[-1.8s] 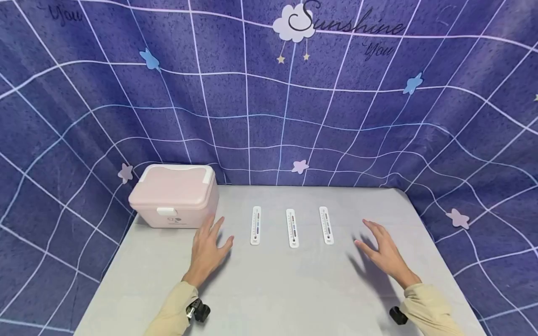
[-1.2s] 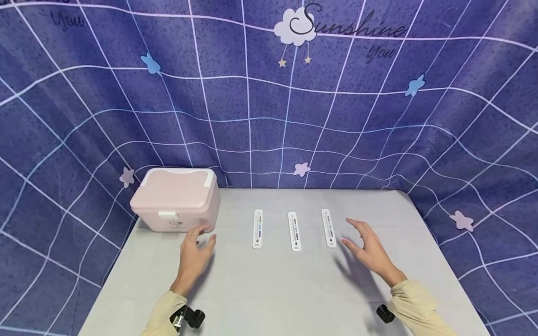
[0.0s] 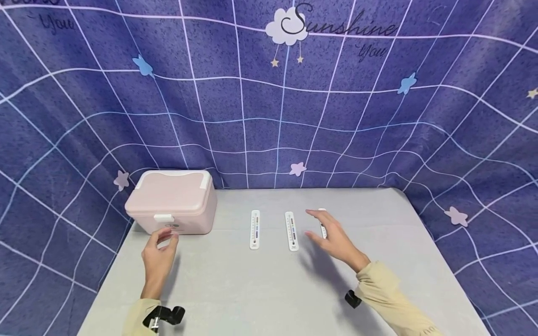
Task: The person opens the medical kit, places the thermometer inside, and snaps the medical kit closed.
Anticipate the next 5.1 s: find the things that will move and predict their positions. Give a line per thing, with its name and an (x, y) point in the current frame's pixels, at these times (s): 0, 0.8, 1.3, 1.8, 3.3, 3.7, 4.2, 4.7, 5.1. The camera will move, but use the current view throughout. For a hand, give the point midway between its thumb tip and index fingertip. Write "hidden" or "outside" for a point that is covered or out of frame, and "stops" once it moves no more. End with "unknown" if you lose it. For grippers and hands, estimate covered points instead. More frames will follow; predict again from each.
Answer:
left hand: (167, 231) (148, 227) (150, 221) (151, 216) (154, 216) stops
right hand: (300, 222) (272, 214) (253, 210) (232, 210) (190, 205) stops

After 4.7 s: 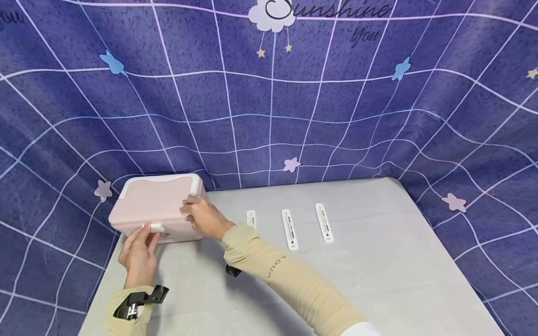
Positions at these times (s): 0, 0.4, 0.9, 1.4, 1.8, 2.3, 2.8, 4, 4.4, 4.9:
left hand: (141, 223) (142, 225) (142, 225) (142, 224) (141, 225) (139, 227) (140, 229) (144, 237) (143, 237) (124, 232)

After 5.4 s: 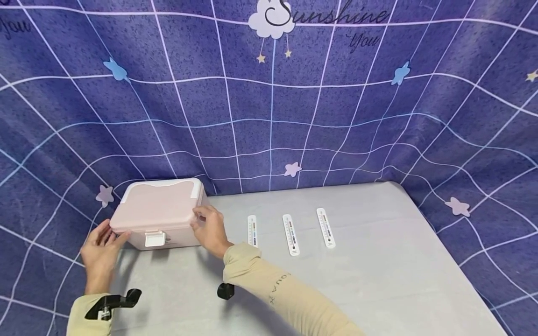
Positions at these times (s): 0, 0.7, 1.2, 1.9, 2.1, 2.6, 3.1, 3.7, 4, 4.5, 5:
pink medical kit with hinged lid: (160, 214) (159, 213) (158, 212) (157, 211) (155, 210) (155, 210) (155, 210) (156, 208) (156, 207) (158, 205) (158, 202)
left hand: (114, 226) (115, 226) (109, 220) (104, 210) (103, 207) (102, 200) (104, 196) (101, 190) (100, 186) (101, 179) (102, 175)
right hand: (186, 217) (184, 218) (183, 212) (180, 202) (179, 199) (178, 191) (177, 190) (177, 184) (177, 180) (179, 173) (180, 171)

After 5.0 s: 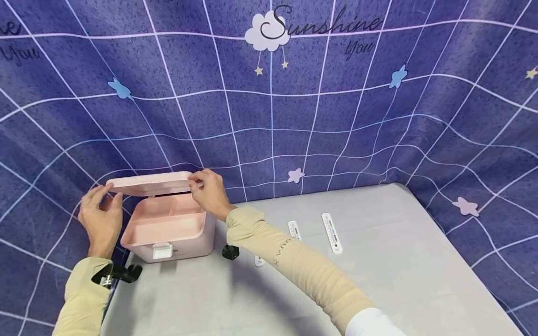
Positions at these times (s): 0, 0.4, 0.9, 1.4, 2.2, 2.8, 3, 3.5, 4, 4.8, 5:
left hand: (109, 189) (107, 185) (116, 181) (116, 177) (111, 212) (113, 230) (116, 230) (120, 233) (125, 237) stops
right hand: (184, 181) (184, 180) (180, 184) (181, 182) (187, 183) (196, 186) (199, 191) (210, 202) (224, 210) (243, 217) (247, 220)

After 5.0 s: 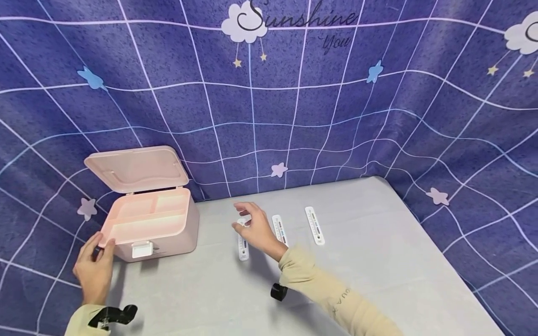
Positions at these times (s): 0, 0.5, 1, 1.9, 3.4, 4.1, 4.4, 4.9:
white thermometer: (243, 244) (243, 244) (243, 244) (239, 238) (232, 239) (226, 239) (227, 237) (217, 235)
right hand: (229, 215) (230, 221) (234, 224) (236, 245) (237, 253) (235, 254) (237, 252) (233, 246)

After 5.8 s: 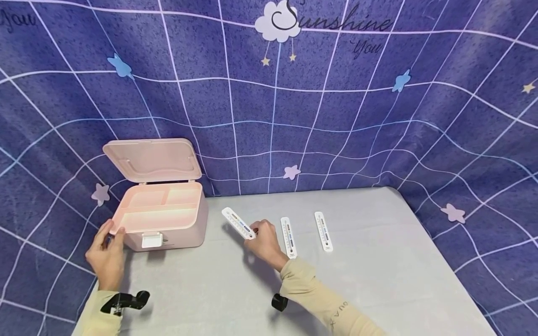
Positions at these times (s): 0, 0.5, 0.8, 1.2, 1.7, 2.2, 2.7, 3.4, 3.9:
white thermometer: (239, 224) (234, 220) (232, 217) (228, 215) (217, 215) (210, 212) (201, 211) (187, 211) (185, 207)
right hand: (243, 236) (240, 232) (239, 228) (236, 226) (228, 223) (221, 220) (214, 216) (202, 215) (199, 211)

